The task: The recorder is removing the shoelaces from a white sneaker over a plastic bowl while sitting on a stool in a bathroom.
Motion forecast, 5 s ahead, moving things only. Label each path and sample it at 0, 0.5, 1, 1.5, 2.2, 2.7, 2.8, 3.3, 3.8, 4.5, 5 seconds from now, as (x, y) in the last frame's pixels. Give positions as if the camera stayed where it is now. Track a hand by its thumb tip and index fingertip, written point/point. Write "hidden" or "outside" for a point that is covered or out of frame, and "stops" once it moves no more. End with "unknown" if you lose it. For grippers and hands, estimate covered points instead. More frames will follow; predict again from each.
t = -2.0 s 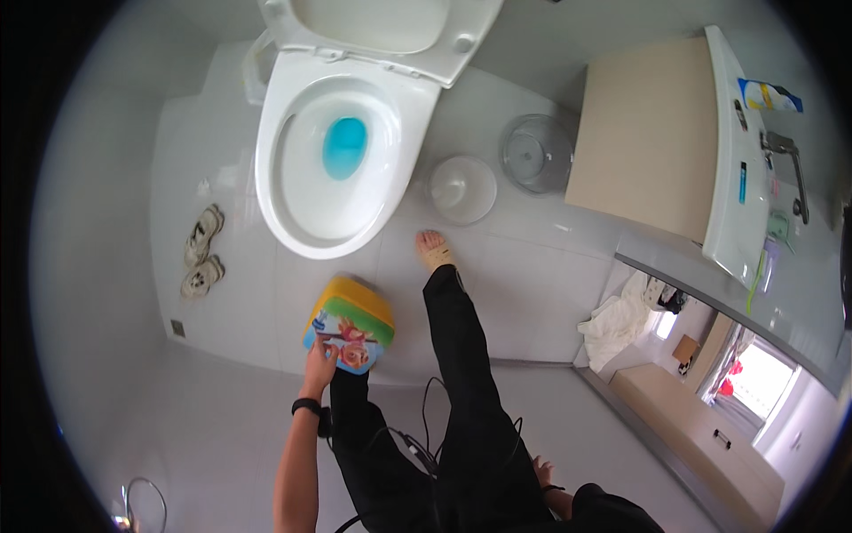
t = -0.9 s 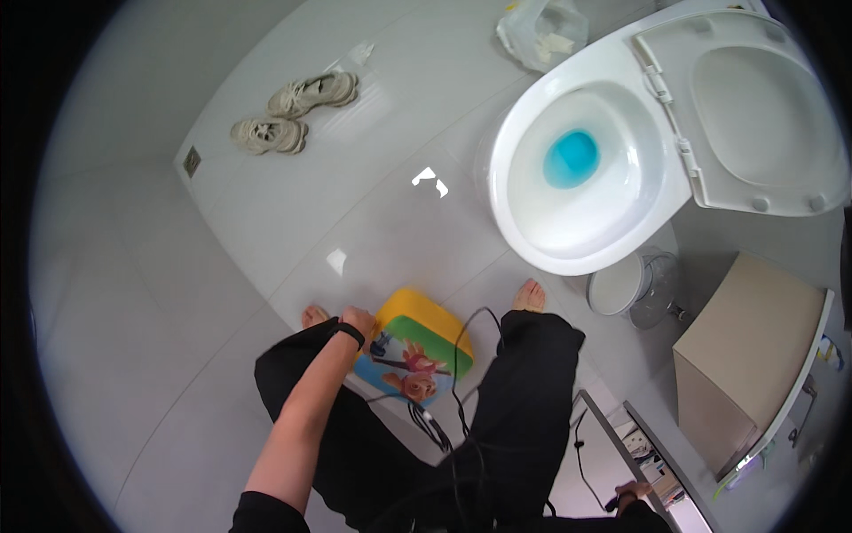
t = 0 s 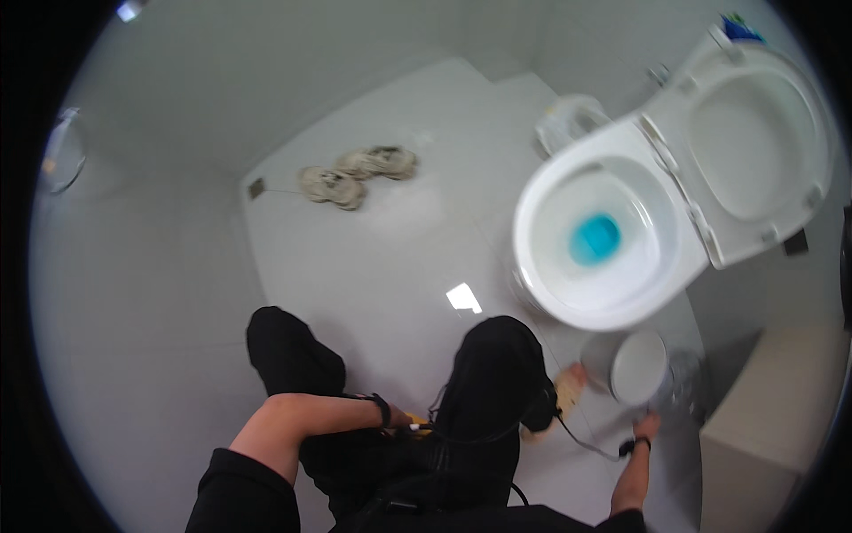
clear plastic bowl: (679, 388) (651, 403) (659, 409) (691, 404) (381, 258) (399, 286) (401, 288) (381, 299) stops
white shoelace: hidden hidden hidden hidden hidden (327, 181) (327, 181) (327, 181) (327, 181) (327, 181) (342, 172)
left hand: (396, 447)/(410, 436) (364, 300)/(361, 284) (201, 232)/(221, 221) (194, 243)/(204, 230) (158, 286)/(164, 275) (185, 294)/(185, 283) (193, 288)/(196, 280) (198, 271)/(202, 268) (204, 276)/(206, 270) (201, 292)/(200, 290) (205, 326)/(196, 317)
right hand: (631, 422)/(649, 409) (629, 406)/(632, 403) (659, 415)/(661, 414) (685, 441)/(691, 433) (403, 298)/(399, 298) (408, 339)/(408, 333) (415, 359)/(414, 341) (493, 326)/(488, 297) (503, 314)/(502, 286) (421, 153)/(432, 162) (393, 193)/(378, 178)

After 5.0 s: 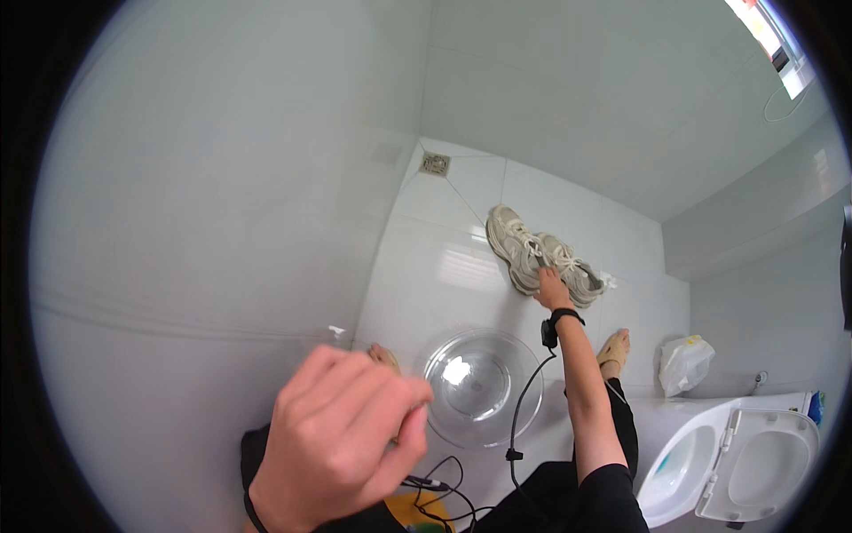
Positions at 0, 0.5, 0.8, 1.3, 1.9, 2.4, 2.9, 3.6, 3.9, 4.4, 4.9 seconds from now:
white sneaker: (515, 249) (534, 274) (547, 360) (580, 414) (610, 481) (605, 465) (588, 480) (554, 453) (549, 442) (563, 454) (554, 415)
white shoelace: (522, 239) (542, 258) (569, 333) (598, 419) (639, 512) (644, 508) (613, 481) (574, 463) (559, 449) (668, 515) (560, 425)
left hand: (407, 404)/(419, 399) (407, 333)/(403, 321) (565, 378)/(519, 330) (546, 403)/(537, 339) (574, 466)/(589, 405) (551, 481)/(577, 408) (551, 489)/(582, 459) (535, 450)/(534, 449) (532, 453)/(532, 453) (549, 454)/(541, 457) (559, 438)/(548, 445)
right hand: (536, 293)/(537, 270) (568, 283)/(572, 276) (595, 411)/(595, 414) (573, 462)/(587, 449) (617, 501)/(643, 489) (609, 472)/(635, 491) (584, 481)/(578, 473) (605, 464)/(602, 457) (546, 483)/(570, 455) (755, 440)/(748, 428) (524, 461)/(558, 418)

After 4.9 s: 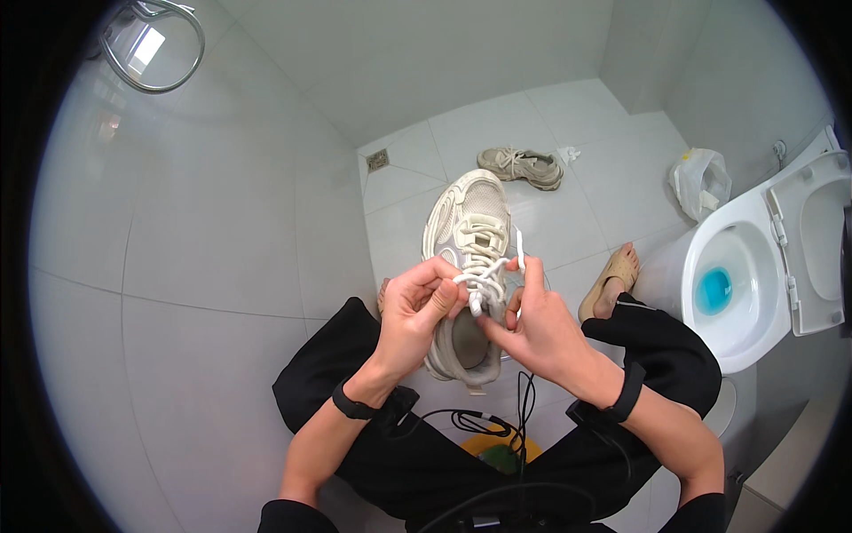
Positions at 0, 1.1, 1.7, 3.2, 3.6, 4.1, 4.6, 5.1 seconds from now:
white sneaker: (469, 266) (471, 254) (480, 267) (490, 304) (484, 323) (469, 308) (482, 339) (526, 268)
white shoelace: (482, 273) (481, 286) (469, 291) (513, 304) (509, 320) (488, 295) (493, 328) (516, 307)
left hand: (451, 277)/(461, 291) (445, 314)/(439, 320) (441, 310)/(438, 312) (457, 322)/(457, 318) (454, 323)/(455, 319) (447, 294)/(428, 289) (462, 318)/(439, 313) (496, 360)/(474, 334)
right hand: (477, 323)/(503, 274) (504, 316)/(501, 284) (483, 313)/(488, 299) (569, 262)/(548, 248) (532, 267)/(535, 262) (506, 328)/(496, 317) (505, 334)/(498, 322) (517, 296)/(512, 290)

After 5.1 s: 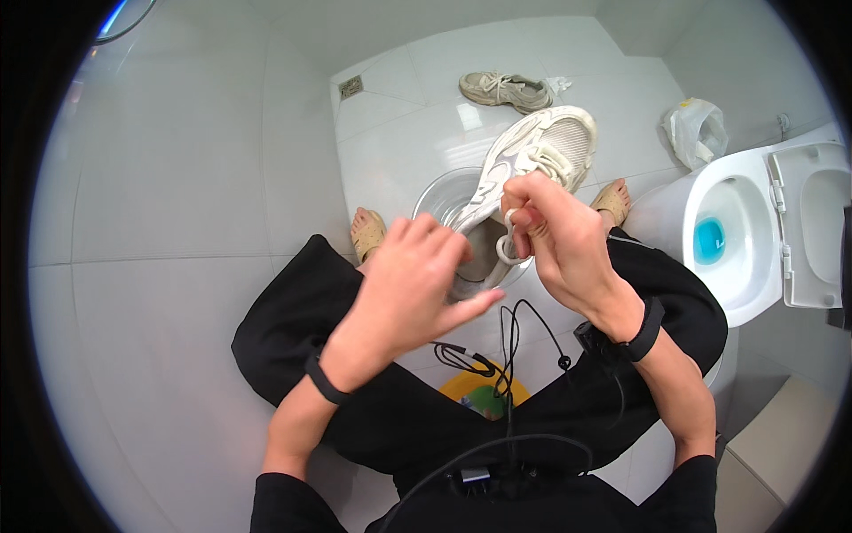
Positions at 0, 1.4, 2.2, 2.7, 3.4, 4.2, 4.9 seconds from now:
white sneaker: (526, 184) (494, 229) (467, 230) (463, 251) (454, 275) (458, 262) (448, 262)
white shoelace: (514, 229) (511, 199) (505, 208) (486, 230) (476, 259) (467, 228) (460, 240)
left hand: (484, 294)/(460, 262) (455, 239)/(439, 239) (396, 238)/(404, 236) (395, 247)/(413, 241) (460, 277)/(433, 268) (446, 253)/(419, 255) (448, 249)/(416, 255)
right hand: (514, 217)/(509, 208) (606, 157)/(595, 146) (651, 168)/(650, 155) (480, 251)/(498, 237) (472, 273)/(504, 260) (476, 256)/(490, 244) (489, 239)/(475, 216)

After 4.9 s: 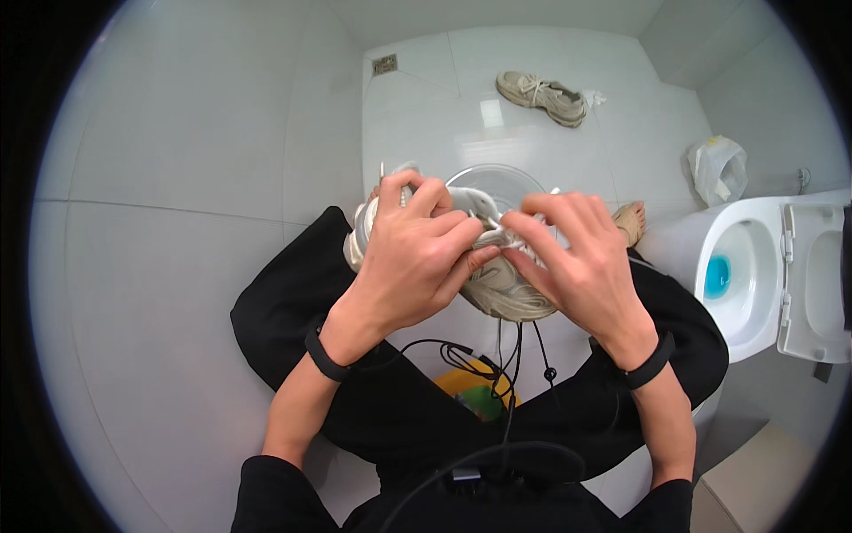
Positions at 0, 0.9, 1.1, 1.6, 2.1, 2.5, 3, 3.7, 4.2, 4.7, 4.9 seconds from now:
white sneaker: (486, 256) (492, 246) (483, 260) (490, 255) (495, 264) (491, 274) (504, 264) (494, 246) (498, 256) (491, 259) (491, 262)
white shoelace: (502, 236) (532, 202) (509, 237) (538, 211) (518, 286) (508, 295) (527, 269) (514, 243) (512, 253) (514, 255) (507, 257)
left hand: (486, 243)/(453, 244) (479, 221)/(459, 210) (481, 232)/(455, 230) (473, 222)/(450, 221) (473, 266)/(463, 253) (475, 273)/(475, 263) (464, 263)/(465, 229) (455, 240)/(465, 237) (456, 255)/(471, 247) (458, 244)/(475, 234) (459, 250)/(474, 242)
right hand: (530, 239)/(523, 214) (639, 194)/(634, 176) (532, 237)/(534, 196) (665, 172)/(664, 169) (514, 250)/(527, 255) (502, 276)/(519, 281) (522, 244)/(524, 253) (534, 245)/(536, 230) (528, 242)/(537, 242) (527, 246)/(515, 222) (516, 258)/(514, 247)

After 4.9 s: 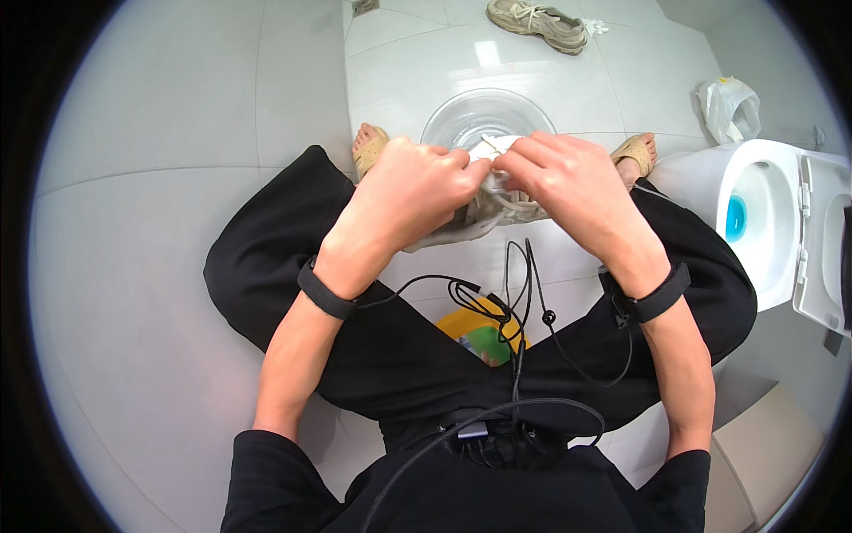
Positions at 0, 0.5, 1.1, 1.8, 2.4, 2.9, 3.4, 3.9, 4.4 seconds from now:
white sneaker: (490, 187) (509, 186) (505, 177) (498, 141) (518, 137) (495, 164) (501, 157) (502, 166) (511, 160)
white shoelace: (509, 180) (529, 175) (560, 174) (522, 141) (537, 126) (508, 161) (535, 138) (527, 167) (540, 157)
left hand: (451, 176)/(468, 165) (440, 171)/(484, 161) (434, 151)/(471, 145) (423, 139)/(458, 124) (453, 157)/(494, 132) (448, 165)/(477, 147) (439, 159)/(475, 140) (444, 166)/(487, 150) (443, 161)/(483, 148)
right hand: (520, 180)/(516, 167) (611, 114)/(608, 97) (661, 90)/(667, 76) (527, 160)/(542, 145) (545, 143)/(551, 125) (522, 168)/(528, 158) (550, 139)/(555, 120) (538, 163)/(531, 148) (565, 124)/(563, 102)

